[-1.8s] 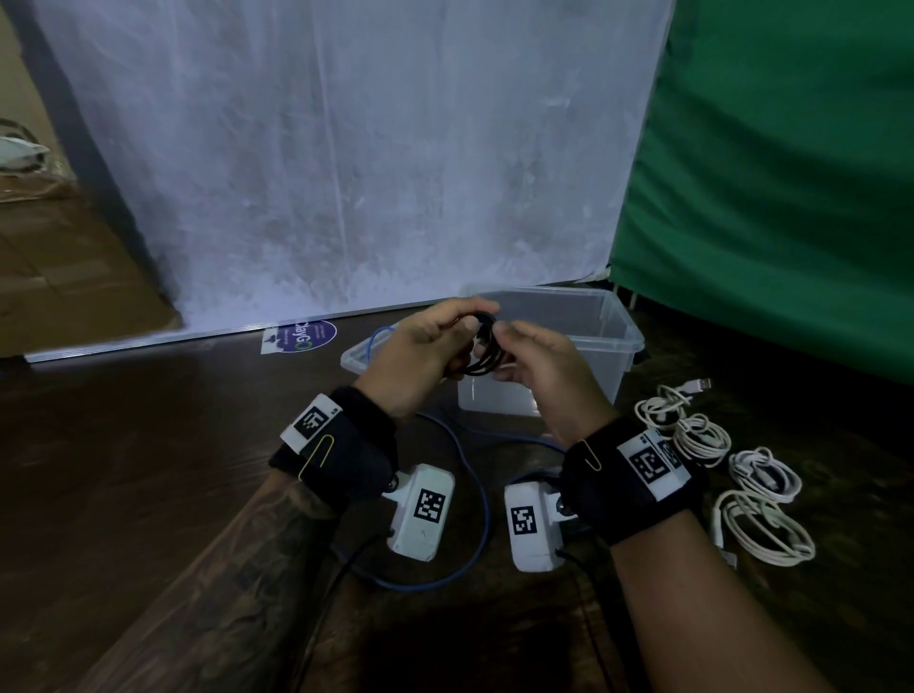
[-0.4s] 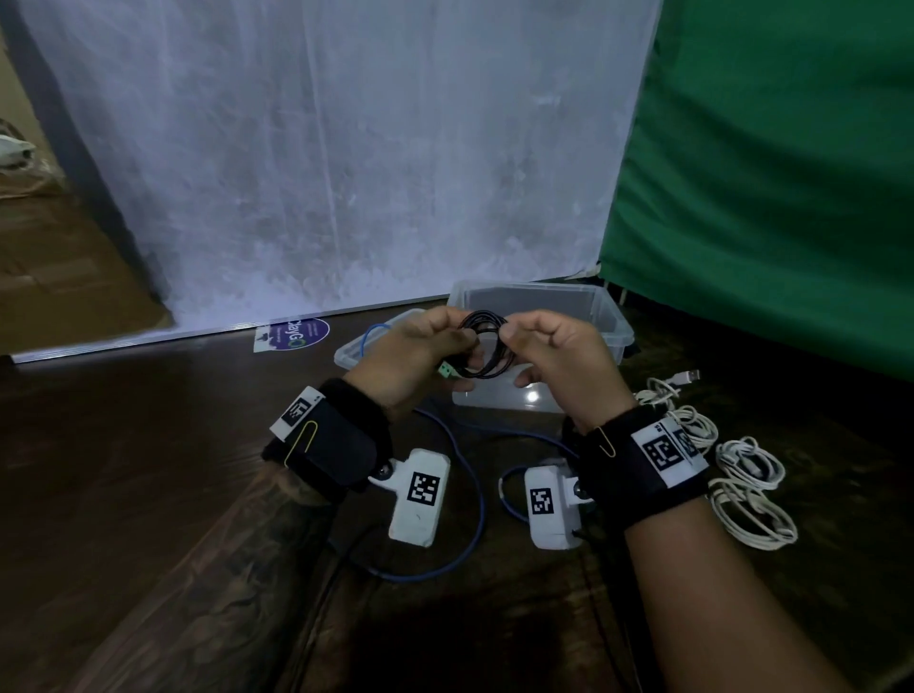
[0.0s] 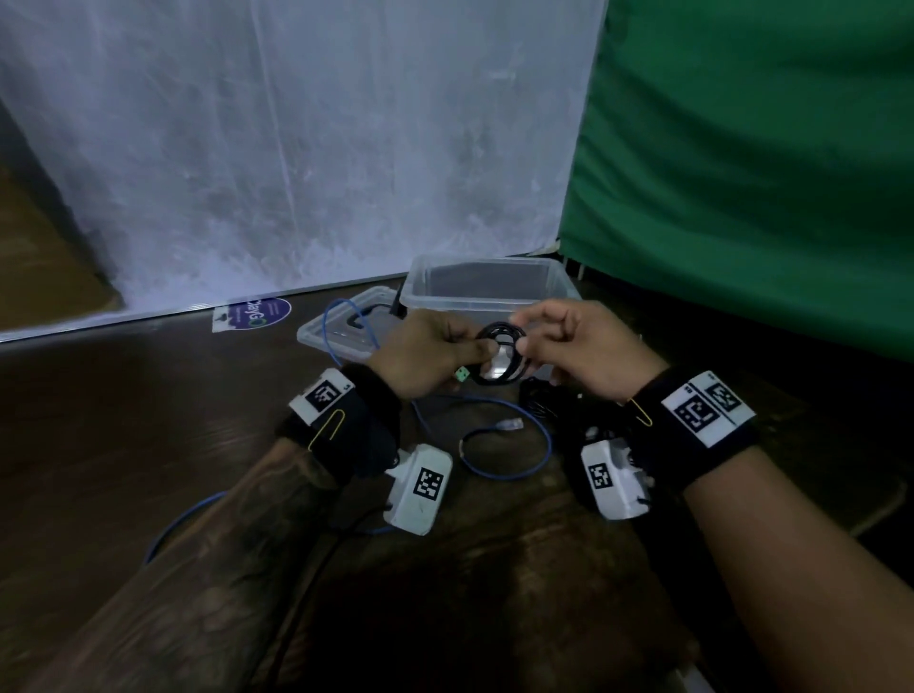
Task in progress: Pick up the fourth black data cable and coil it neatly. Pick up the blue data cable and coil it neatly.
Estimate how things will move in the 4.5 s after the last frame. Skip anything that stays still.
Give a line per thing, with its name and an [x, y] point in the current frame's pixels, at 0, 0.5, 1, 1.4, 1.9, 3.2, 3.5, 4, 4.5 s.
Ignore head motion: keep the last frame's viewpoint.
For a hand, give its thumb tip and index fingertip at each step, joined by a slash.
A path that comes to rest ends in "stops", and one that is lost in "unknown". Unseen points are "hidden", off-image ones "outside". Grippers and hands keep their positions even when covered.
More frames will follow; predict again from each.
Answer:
black data cable with green-tinted plug: [497, 353] [572, 414] [581, 462] [587, 466] hidden hidden hidden hidden hidden
blue data cable: [426, 429] [495, 489] [355, 475] [337, 503] [414, 419] [369, 436] [376, 438] [387, 455] [364, 421]
left hand: [493, 343]/[487, 359] [502, 438]/[481, 436] [362, 326]/[366, 331] [400, 314]/[423, 310] [387, 293]/[409, 306] [401, 336]/[405, 355] [402, 323]/[422, 333] [370, 298]/[383, 309] [394, 330]/[411, 340]
right hand: [519, 343]/[511, 328] [587, 398]/[575, 389] [541, 429]/[536, 421] [496, 343]/[495, 286] [473, 240]/[463, 263] [420, 328]/[406, 352] [439, 315]/[436, 326] [394, 363]/[381, 380] [431, 319]/[429, 329]

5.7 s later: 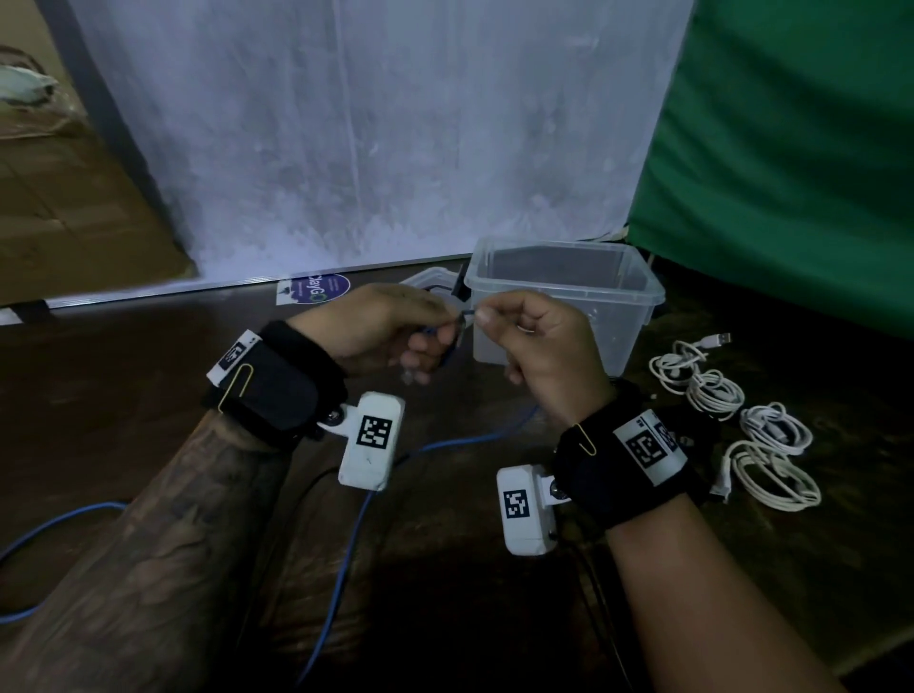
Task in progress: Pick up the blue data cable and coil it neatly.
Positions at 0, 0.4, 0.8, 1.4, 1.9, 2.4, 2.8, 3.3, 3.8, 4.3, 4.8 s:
blue data cable: [457, 343] [436, 295] [445, 328] [453, 294] [416, 293] [450, 322] [437, 287] [443, 343] [427, 272] [418, 267] [443, 321]
left hand: [458, 310]/[450, 338] [425, 253]/[443, 250] [450, 312]/[456, 336] [447, 273]/[468, 283] [419, 281]/[434, 285] [458, 297]/[476, 318] [433, 246]/[452, 250] [468, 309]/[473, 340] [411, 226]/[428, 244] [416, 255]/[424, 273] [471, 293]/[457, 321]
right hand: [486, 310]/[483, 308] [458, 342]/[436, 344] [470, 329]/[462, 346] [498, 306]/[481, 314] [458, 333]/[446, 356] [493, 297]/[485, 308] [456, 344]/[431, 346] [479, 307]/[475, 336] [474, 319]/[450, 329] [444, 354]/[436, 376] [503, 286]/[481, 314]

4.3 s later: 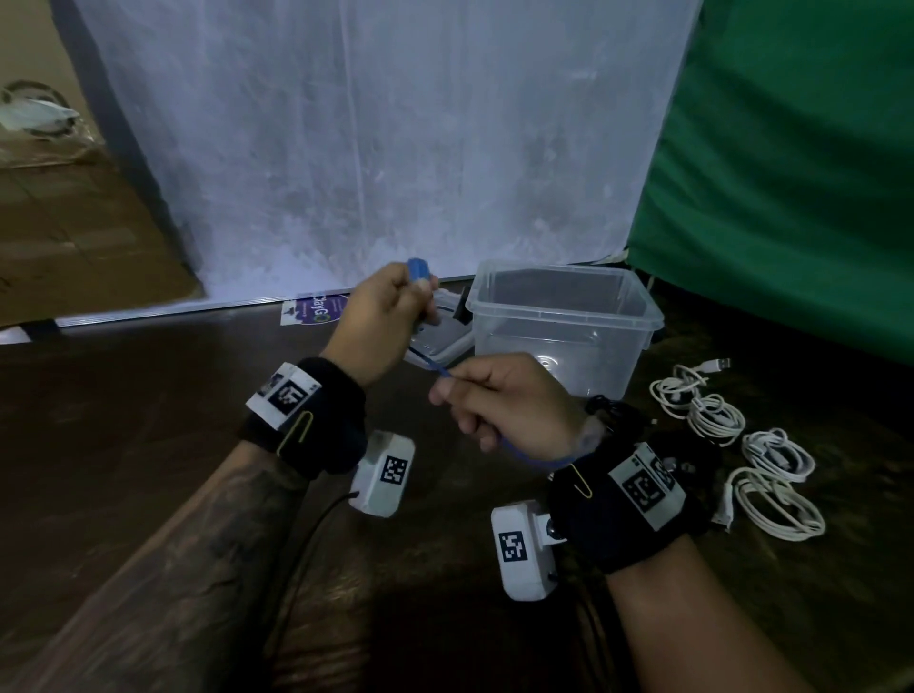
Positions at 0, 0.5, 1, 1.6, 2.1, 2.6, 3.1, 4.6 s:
blue data cable: [420, 293] [443, 346] [442, 333] [462, 328] [450, 309] [466, 344] [508, 344] [515, 396]
left hand: [418, 281]/[426, 298] [471, 320]/[458, 347] [450, 290]/[435, 316] [458, 288]/[468, 315] [432, 269]/[445, 294] [455, 302]/[460, 321] [487, 313]/[498, 350] [520, 361]/[523, 379]
right hand: [444, 380]/[437, 400] [502, 313]/[481, 341] [505, 317]/[486, 308] [490, 332]/[477, 350] [511, 330]/[492, 324] [529, 316]/[520, 303] [477, 329]/[500, 322] [616, 283]/[604, 289]

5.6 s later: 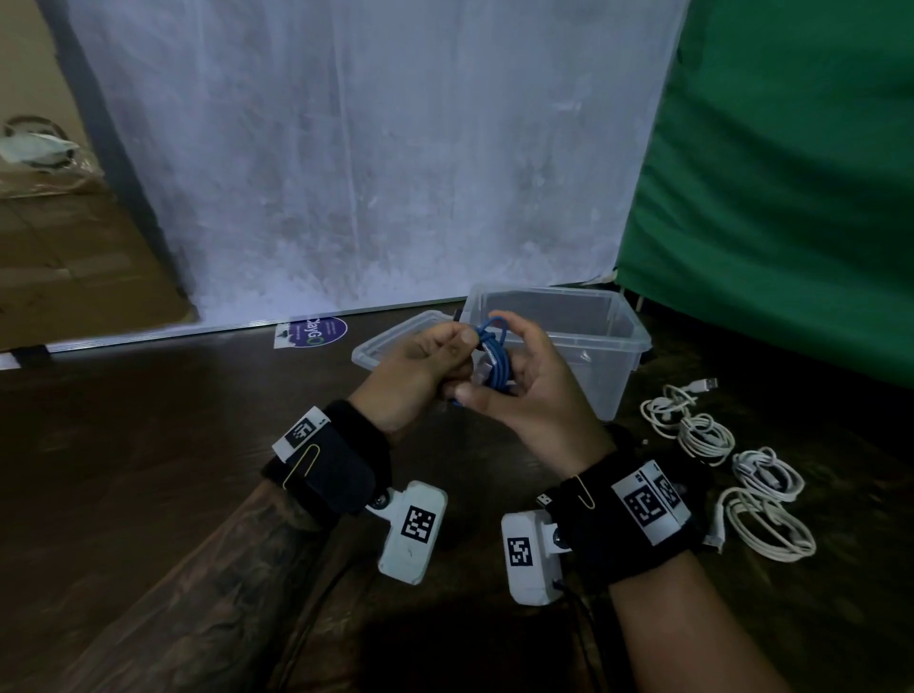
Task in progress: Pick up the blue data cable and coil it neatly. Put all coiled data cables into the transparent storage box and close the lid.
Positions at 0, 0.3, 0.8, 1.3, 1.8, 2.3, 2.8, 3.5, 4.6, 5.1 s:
blue data cable: [494, 359] [493, 370] [490, 372] [483, 372] [481, 378] [484, 383] [491, 392] [481, 386] [535, 289] [506, 376]
left hand: [476, 332]/[487, 349] [484, 334]/[502, 353] [509, 366]/[512, 343] [497, 369]/[506, 330] [491, 353]/[495, 357] [499, 366]/[509, 362] [504, 358]/[508, 377] [487, 359]/[496, 371] [486, 320]/[489, 316] [485, 319]/[484, 313]
right hand: [461, 391]/[488, 319] [501, 338]/[504, 337] [511, 337]/[516, 327] [508, 347]/[502, 323] [512, 338]/[499, 329] [527, 330]/[512, 331] [546, 319]/[534, 322] [539, 328]/[525, 328] [548, 286]/[543, 281] [494, 345]/[503, 364]

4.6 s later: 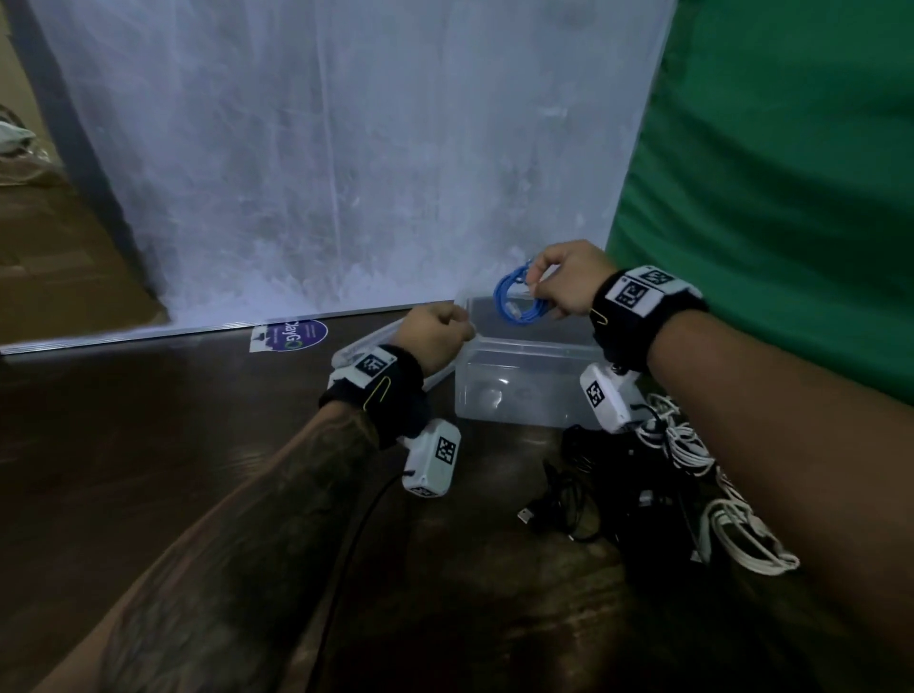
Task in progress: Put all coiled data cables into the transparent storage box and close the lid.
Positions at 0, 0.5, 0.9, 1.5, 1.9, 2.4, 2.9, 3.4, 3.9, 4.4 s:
blue data cable: [521, 296] [491, 384] [506, 387] [487, 398] stops
thin black coiled data cable: [567, 507] [567, 507] [567, 507] [567, 507] [578, 518] [544, 421] [540, 361] [522, 402] stops
black coiled data cable: [588, 447] [588, 447] [588, 447] [588, 447] [588, 447] [588, 447] [588, 447] [588, 447] [591, 452] [549, 351]
right hand: [535, 293]/[530, 289] [480, 352]/[489, 372] [484, 351]/[502, 374] [526, 387]/[519, 392] [564, 508]/[563, 488] [538, 403]/[537, 399] [547, 339]/[551, 335] [539, 316]/[550, 322] [593, 445]/[609, 438] [558, 336]/[559, 333]

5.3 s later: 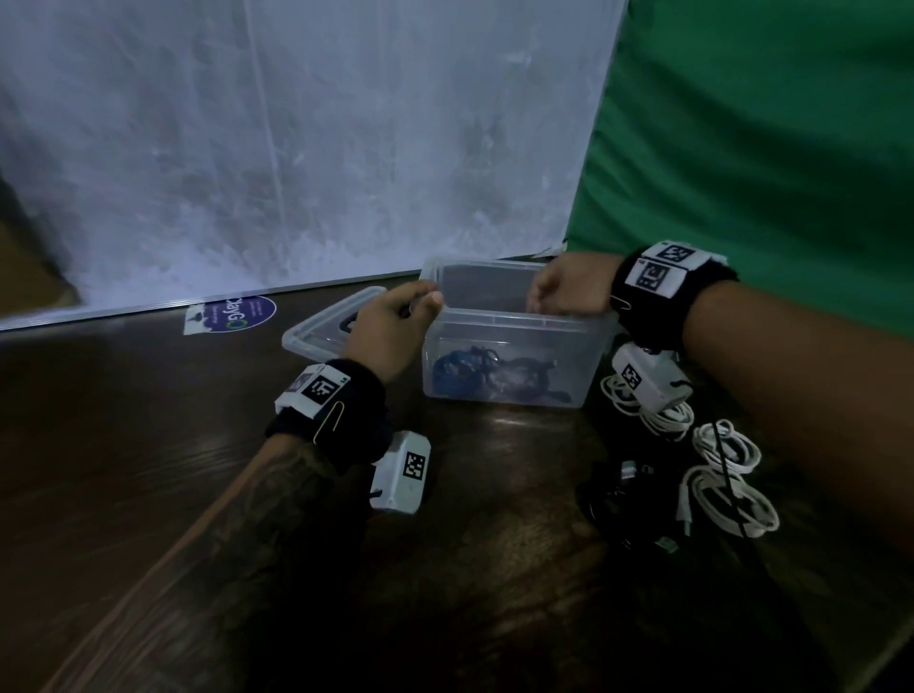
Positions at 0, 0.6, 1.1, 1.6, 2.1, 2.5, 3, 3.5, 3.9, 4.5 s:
black data cable with green-tinted plug: [623, 514] [624, 509] [538, 263] [534, 364] [527, 369] stops
black coiled data cable: [636, 467] [636, 467] [636, 467] [636, 467] [636, 467] [643, 465] [597, 380] [492, 304] [482, 360] [482, 360]
right hand: [539, 307]/[529, 315] [602, 506]/[579, 496] [543, 259]/[557, 247] [547, 311]/[546, 303] [638, 368]/[650, 381] [615, 422]/[649, 431] [582, 360]/[584, 356] [488, 300]/[504, 294] [538, 286]/[554, 296] [663, 421]/[670, 420]

